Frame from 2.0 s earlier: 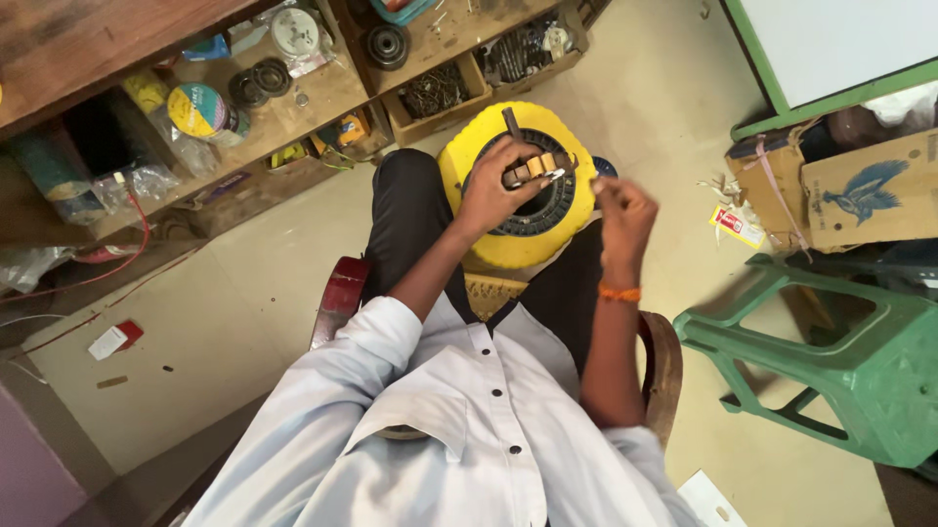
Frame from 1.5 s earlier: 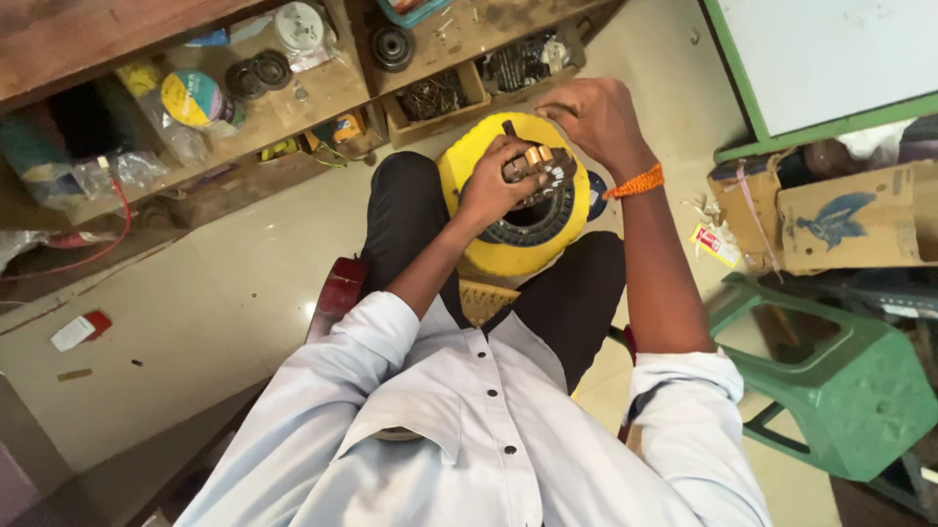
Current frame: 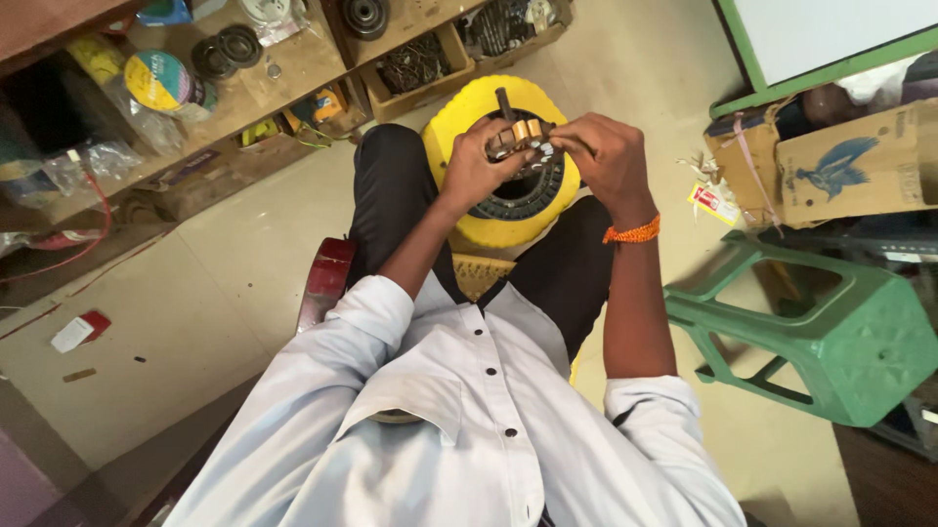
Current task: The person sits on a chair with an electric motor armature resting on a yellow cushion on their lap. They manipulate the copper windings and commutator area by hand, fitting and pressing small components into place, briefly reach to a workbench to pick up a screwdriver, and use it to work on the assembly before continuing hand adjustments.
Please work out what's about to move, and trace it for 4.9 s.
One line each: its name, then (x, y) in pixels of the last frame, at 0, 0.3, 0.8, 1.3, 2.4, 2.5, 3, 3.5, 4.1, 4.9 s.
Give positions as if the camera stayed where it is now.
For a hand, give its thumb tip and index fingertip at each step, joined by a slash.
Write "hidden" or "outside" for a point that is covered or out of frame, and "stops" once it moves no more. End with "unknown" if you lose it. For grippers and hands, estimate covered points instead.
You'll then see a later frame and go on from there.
motor armature with copper windings: (523, 145) (529, 144) (528, 145) (530, 150) (528, 153) (524, 150) (519, 150) (526, 157) (516, 165) (526, 152)
left hand: (529, 158)/(520, 133) (533, 155)/(520, 127) (511, 103)/(516, 89) (523, 126)/(531, 124) (520, 130)/(525, 128) (517, 129)/(523, 121) (524, 161)/(507, 140) (526, 171)/(518, 143) (520, 127)/(509, 104) (528, 164)/(517, 129)
right hand: (557, 141)/(560, 133) (548, 106)/(552, 100) (512, 99)/(518, 89) (539, 99)/(546, 93) (531, 191)/(530, 197) (525, 198)/(526, 204) (570, 168)/(572, 163) (533, 124)/(528, 117) (527, 140)/(538, 132) (544, 204)/(542, 201)

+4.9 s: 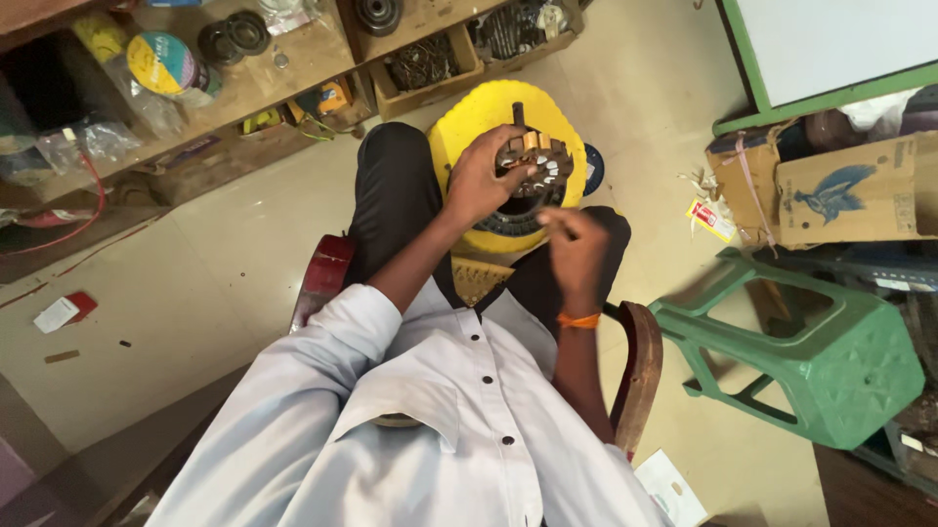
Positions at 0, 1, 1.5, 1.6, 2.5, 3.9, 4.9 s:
left hand: (535, 170)/(525, 135) (524, 138)/(523, 123) (524, 137)/(525, 128) (532, 166)/(529, 131) (504, 125)/(505, 94) (532, 168)/(522, 134) (533, 147)/(535, 92)
right hand: (548, 212)/(546, 208) (547, 122)/(554, 118) (548, 193)/(548, 189) (526, 215)/(526, 211) (533, 111)/(532, 108) (566, 144)/(570, 138) (556, 150)/(558, 146)

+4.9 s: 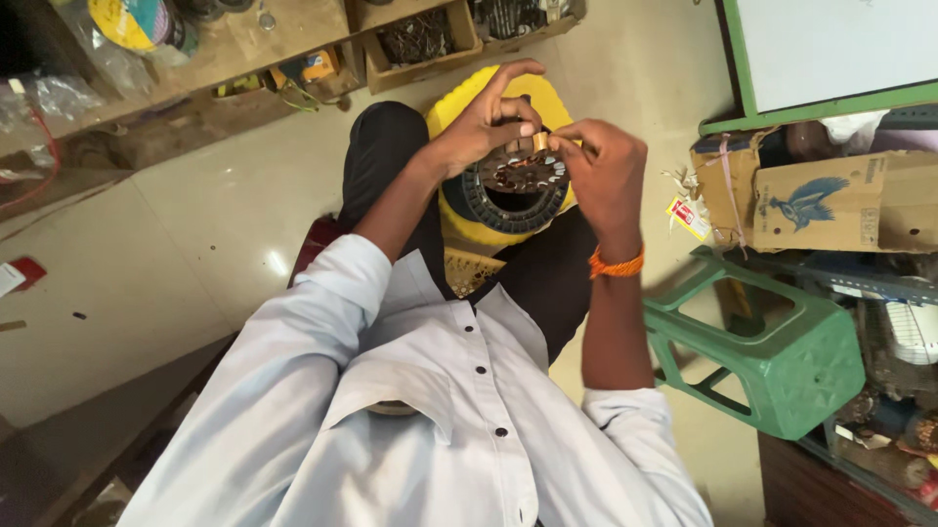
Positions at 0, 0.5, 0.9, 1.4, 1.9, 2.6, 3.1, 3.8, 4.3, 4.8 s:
left hand: (532, 134)/(537, 76) (523, 134)/(534, 105) (527, 159)/(516, 126) (531, 159)/(528, 132) (531, 143)/(533, 117) (536, 161)/(530, 122) (539, 161)/(528, 130) (515, 115)/(512, 88) (505, 145)/(527, 76) (513, 149)/(528, 115)
right hand: (557, 139)/(559, 136) (515, 197)/(517, 195) (573, 161)/(576, 156) (541, 102)/(540, 97) (557, 141)/(560, 137) (561, 200)/(556, 196) (588, 99)/(590, 92) (524, 108)/(525, 102) (541, 138)/(544, 136) (515, 212)/(515, 212)

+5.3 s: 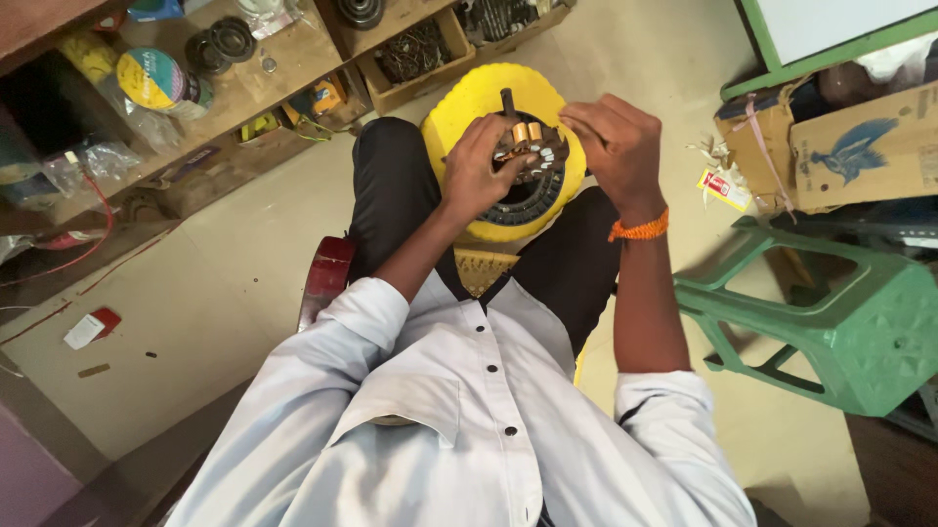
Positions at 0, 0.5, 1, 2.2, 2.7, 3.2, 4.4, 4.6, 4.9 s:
left hand: (531, 158)/(516, 125) (512, 120)/(502, 98) (521, 129)/(520, 96) (535, 144)/(518, 105) (532, 121)/(532, 107) (535, 160)/(527, 113) (530, 111)/(517, 77) (536, 130)/(537, 67) (523, 129)/(523, 64)
right hand: (565, 119)/(568, 110) (526, 106)/(526, 100) (541, 149)/(546, 147) (534, 102)/(534, 98) (540, 129)/(551, 125) (523, 193)/(526, 189) (533, 99)/(538, 91) (561, 109)/(569, 104) (541, 132)/(544, 131)

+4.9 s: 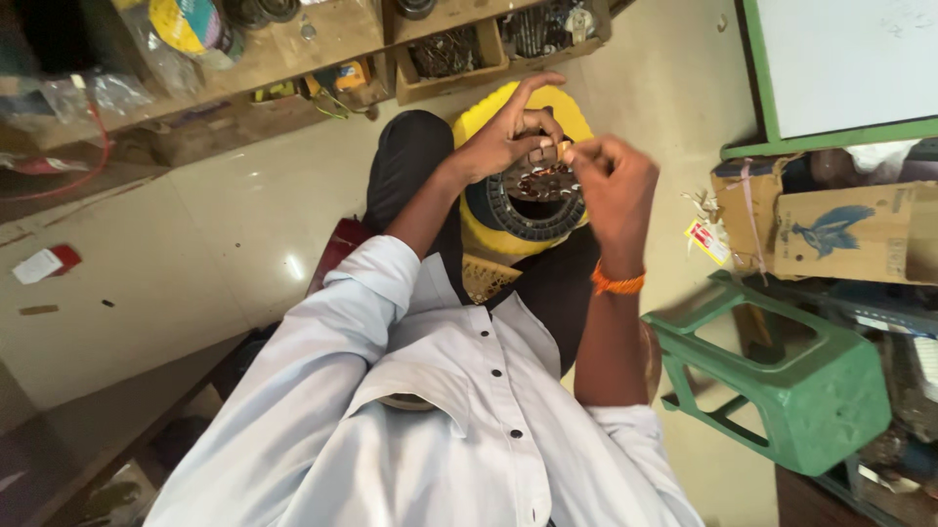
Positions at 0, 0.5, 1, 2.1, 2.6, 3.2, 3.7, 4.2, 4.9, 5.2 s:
motor armature with copper windings: (542, 170) (552, 166) (549, 161) (553, 166) (556, 160) (563, 161) (554, 166) (555, 171) (554, 158) (553, 159)
left hand: (549, 147)/(562, 85) (556, 187)/(559, 134) (547, 173)/(539, 145) (547, 157)/(557, 130) (554, 172)/(547, 139) (568, 173)/(555, 128) (545, 136)/(535, 93) (541, 140)/(557, 131) (548, 174)/(554, 132) (553, 173)/(549, 139)
right hand: (570, 154)/(573, 153) (543, 229)/(545, 227) (579, 137)/(580, 130) (552, 184)/(556, 180) (592, 196)/(592, 194) (574, 122)/(574, 118) (559, 104)/(563, 100) (560, 187)/(562, 187) (541, 212)/(544, 205) (591, 207)/(592, 205)

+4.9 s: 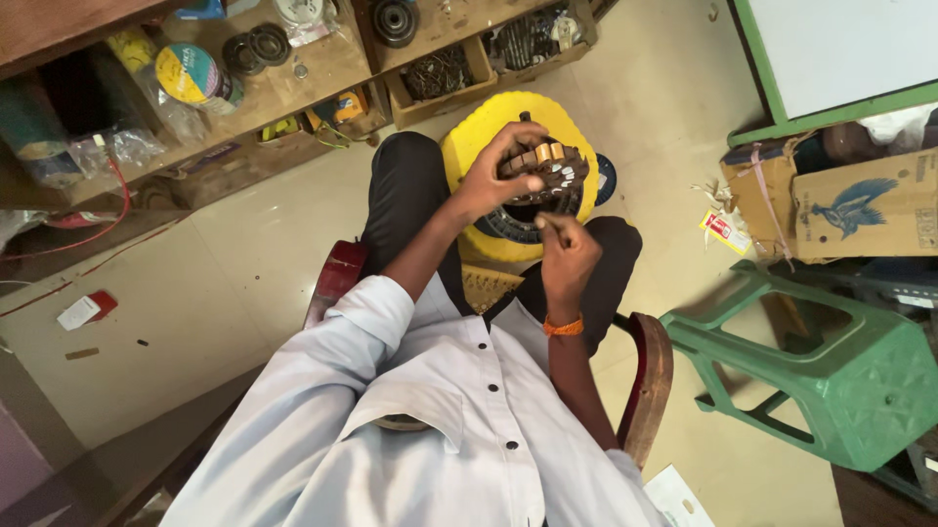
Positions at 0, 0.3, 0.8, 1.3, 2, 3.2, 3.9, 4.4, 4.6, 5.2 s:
left hand: (541, 182)/(543, 140) (547, 180)/(540, 148) (551, 182)/(541, 154) (536, 144)/(533, 126) (547, 182)/(543, 144) (551, 158)/(534, 114) (533, 150)/(542, 139) (555, 177)/(543, 148) (550, 176)/(537, 152) (538, 139)/(532, 108)
right hand: (540, 220)/(542, 213) (589, 210)/(590, 208) (578, 125)/(581, 122) (562, 132)/(566, 125) (534, 221)/(536, 217) (552, 123)/(549, 121) (549, 178)/(552, 178) (567, 216)/(564, 211) (593, 167)/(595, 159) (560, 124)/(554, 120)

